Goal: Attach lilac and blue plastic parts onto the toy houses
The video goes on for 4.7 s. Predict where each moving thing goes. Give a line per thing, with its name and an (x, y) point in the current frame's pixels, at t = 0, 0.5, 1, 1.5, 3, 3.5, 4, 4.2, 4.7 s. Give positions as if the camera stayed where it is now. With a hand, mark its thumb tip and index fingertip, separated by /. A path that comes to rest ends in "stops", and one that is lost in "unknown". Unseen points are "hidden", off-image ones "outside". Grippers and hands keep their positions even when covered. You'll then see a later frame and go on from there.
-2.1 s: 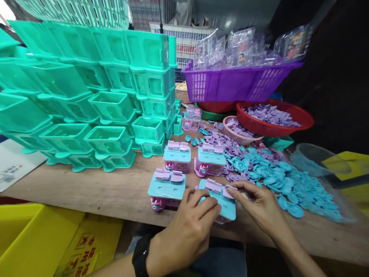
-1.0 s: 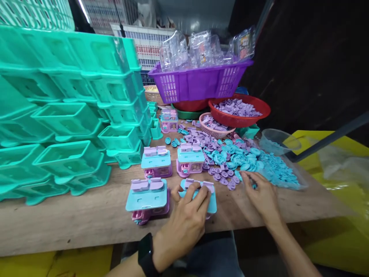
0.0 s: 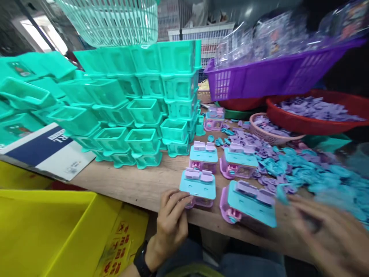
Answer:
blue round plastic dish: (282, 194) (188, 180) (192, 185) stops
blue round plastic dish: hidden hidden hidden (269, 164) (198, 153) (196, 150) (198, 155) (198, 153) (197, 151)
blue round plastic dish: hidden hidden hidden hidden hidden hidden hidden (226, 130) (239, 154)
small white glue bottle: hidden (207, 176) (288, 182) hidden (209, 137) (204, 142) hidden hidden hidden
left hand: (180, 205)/(195, 200) (177, 197)/(192, 188) (170, 187)/(183, 184) (179, 160)/(188, 162) (191, 158)/(199, 158) (191, 161)/(199, 162) (192, 161)/(200, 160) (188, 157)/(200, 157) (224, 160)/(233, 164)
right hand: (265, 231)/(259, 212) (201, 197)/(191, 196) (257, 183)/(250, 179) (273, 167)/(270, 169) (200, 157)/(202, 160) (202, 164)/(203, 165) (227, 138)/(221, 141) (230, 131)/(232, 135) (239, 156)/(248, 163)

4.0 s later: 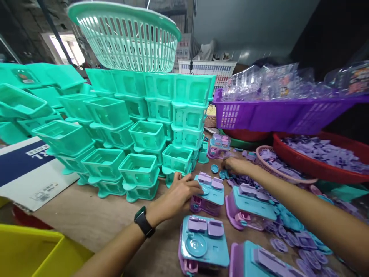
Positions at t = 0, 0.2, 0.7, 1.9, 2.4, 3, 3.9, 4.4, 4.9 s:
blue round plastic dish: hidden (233, 162) (254, 201) hidden (255, 205) stops
blue round plastic dish: hidden hidden hidden hidden (281, 206) (276, 224) outside (261, 276) (255, 269)
small white glue bottle: hidden hidden hidden hidden hidden hidden (296, 276) outside outside
left hand: (194, 197)/(204, 197) (191, 192)/(205, 194) (235, 203)/(244, 208) (228, 203)/(230, 210) (228, 204)/(239, 211) outside outside outside outside
right hand: (232, 168)/(225, 170) (237, 163)/(238, 167) (249, 196)/(260, 208) (267, 194)/(279, 205) (287, 206)/(280, 206) outside/(311, 263) outside outside/(257, 276) outside

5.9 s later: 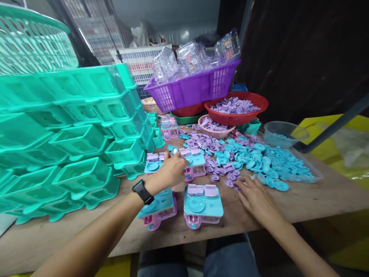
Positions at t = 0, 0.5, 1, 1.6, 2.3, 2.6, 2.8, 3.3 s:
lilac oval plastic part: hidden (214, 161) (198, 155) (203, 158) (200, 159) (200, 160) (200, 161) (203, 162)
left hand: (177, 171)/(183, 174) (185, 164)/(198, 160) (183, 163)/(198, 161) (187, 165)/(201, 163) (179, 163)/(193, 159) (176, 158)/(184, 149) (188, 168)/(191, 152) (191, 167)/(191, 160)
right hand: (241, 187)/(234, 182) (216, 163)/(213, 162) (200, 158)/(199, 156) (202, 160)/(202, 159) (200, 156)/(201, 160) (200, 157)/(201, 161) (199, 158)/(199, 162) (204, 160)/(204, 160)

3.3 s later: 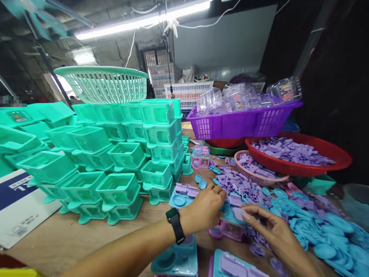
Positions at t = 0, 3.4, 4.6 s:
left hand: (223, 215)/(224, 205) (149, 229)/(153, 218) (183, 201)/(180, 185)
right hand: (243, 214)/(240, 211) outside/(317, 265) (234, 163)/(231, 170)

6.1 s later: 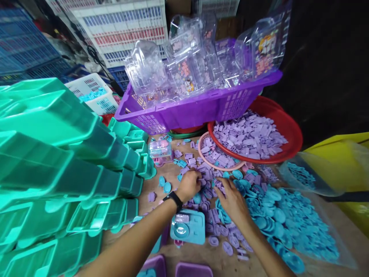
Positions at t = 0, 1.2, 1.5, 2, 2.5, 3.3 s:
small white glue bottle: hidden (240, 193) (240, 187) (220, 186) (204, 186) (227, 171)
left hand: (196, 183)/(201, 183) (217, 146)/(222, 147) (206, 180)/(211, 171) (231, 145)/(230, 138) (188, 193)/(191, 175) (185, 193)/(193, 190)
right hand: (216, 187)/(215, 181) (236, 185)/(234, 182) (231, 188)/(227, 185) (228, 178)/(229, 176) (202, 185)/(200, 175) (220, 164)/(224, 158)

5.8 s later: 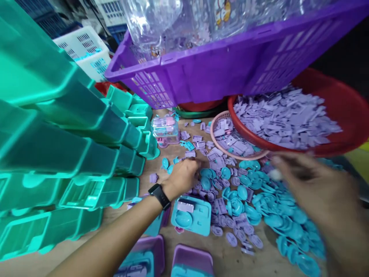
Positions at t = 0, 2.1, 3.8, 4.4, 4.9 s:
left hand: (193, 175)/(197, 173) (255, 116)/(262, 98) (194, 184)/(199, 181) (196, 179)/(201, 177) (205, 157)/(209, 147)

